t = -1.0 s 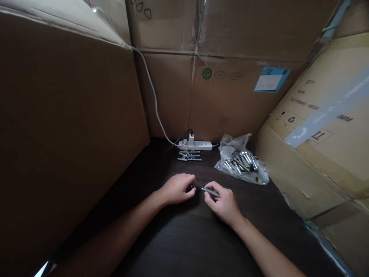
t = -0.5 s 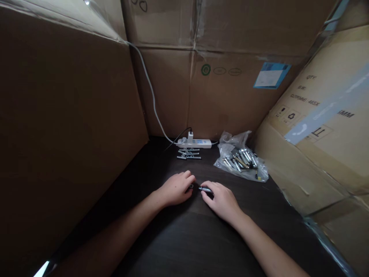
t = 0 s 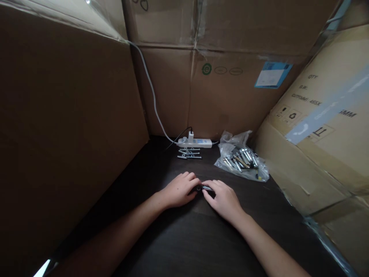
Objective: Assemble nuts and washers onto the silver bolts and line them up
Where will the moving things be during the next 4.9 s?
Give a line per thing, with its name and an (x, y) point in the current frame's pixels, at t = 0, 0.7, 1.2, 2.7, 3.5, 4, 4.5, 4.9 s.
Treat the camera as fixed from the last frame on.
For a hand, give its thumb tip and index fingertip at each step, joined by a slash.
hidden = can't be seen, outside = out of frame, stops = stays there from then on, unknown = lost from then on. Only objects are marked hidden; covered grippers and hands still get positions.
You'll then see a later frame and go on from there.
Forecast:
silver bolt: (208, 189) (211, 186) (202, 193) (187, 161) (192, 164) (191, 168) (194, 159) (193, 159)
silver hex nut: hidden hidden hidden (190, 189) (190, 188) (187, 171) (186, 168) (186, 166)
left hand: (197, 193)/(200, 188) (196, 193)/(198, 187) (207, 197)/(204, 193) (182, 162)/(182, 161) (178, 160)/(181, 157) stops
right hand: (206, 191)/(202, 187) (209, 187)/(208, 188) (207, 188)/(207, 195) (198, 161)/(195, 160) (197, 198)/(189, 189) (190, 180)/(186, 171) (186, 171)/(184, 162) (187, 171)/(184, 163)

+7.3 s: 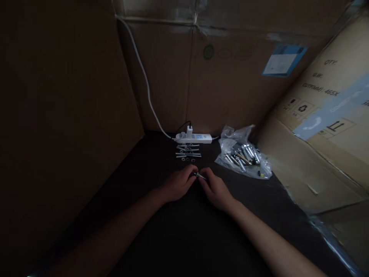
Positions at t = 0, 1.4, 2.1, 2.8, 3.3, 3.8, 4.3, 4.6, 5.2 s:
left hand: (195, 178)/(199, 173) (196, 174)/(194, 181) (197, 175)/(195, 181) (195, 180)/(201, 177) (198, 178)/(200, 176) (197, 177)/(198, 177) (195, 174)/(194, 181) stops

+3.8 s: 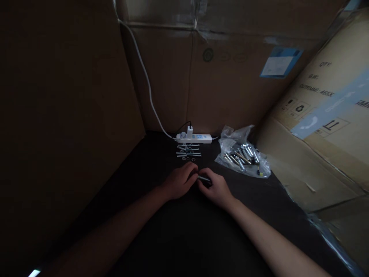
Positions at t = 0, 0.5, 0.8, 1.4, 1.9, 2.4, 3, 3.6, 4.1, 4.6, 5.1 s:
left hand: (197, 176)/(199, 176) (196, 173)/(195, 179) (196, 179)/(198, 177) (197, 178)/(197, 179) (196, 175)/(196, 179) (197, 176)/(194, 182) (197, 177)/(197, 181) (196, 176)/(196, 180) (200, 169)/(198, 179) (198, 170)/(197, 179) (199, 175)/(199, 177)

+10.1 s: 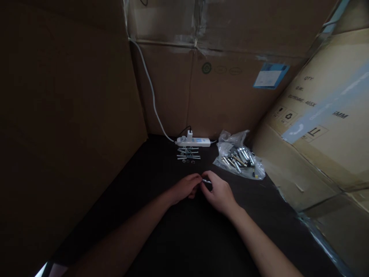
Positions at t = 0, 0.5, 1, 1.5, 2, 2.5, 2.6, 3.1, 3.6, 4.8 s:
silver bolt: (206, 181) (204, 178) (208, 176) (203, 174) (193, 163) (193, 163) (193, 162) hidden hidden hidden
silver nut and washers: (197, 176) (197, 175) (189, 170) (184, 166) (183, 162) (184, 162) (185, 163) hidden hidden (185, 168)
left hand: (203, 178)/(202, 183) (197, 172)/(195, 177) (188, 168)/(187, 171) (182, 168)/(182, 166) (179, 165)/(179, 163) (180, 164)/(180, 163) (181, 165)/(183, 165) (186, 170)/(189, 169) (187, 170)/(189, 170) (182, 171)/(187, 169)
right hand: (203, 183)/(201, 178) (204, 181)/(203, 179) (209, 177)/(207, 180) (205, 176)/(203, 175) (197, 166)/(196, 163) (198, 166)/(197, 163) (198, 165)/(196, 163) (191, 173)/(187, 169) (191, 171)/(190, 171) (193, 171)/(192, 169)

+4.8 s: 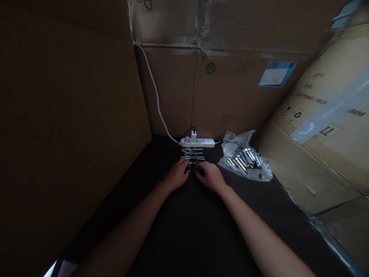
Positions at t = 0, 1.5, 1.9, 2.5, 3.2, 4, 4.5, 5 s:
right hand: (197, 172)/(197, 170) (198, 172)/(195, 170) (200, 171)/(195, 169) (200, 172)/(194, 170) (243, 168)/(243, 168) (251, 164)/(253, 159) (253, 159)/(254, 157) (252, 158)/(254, 162)

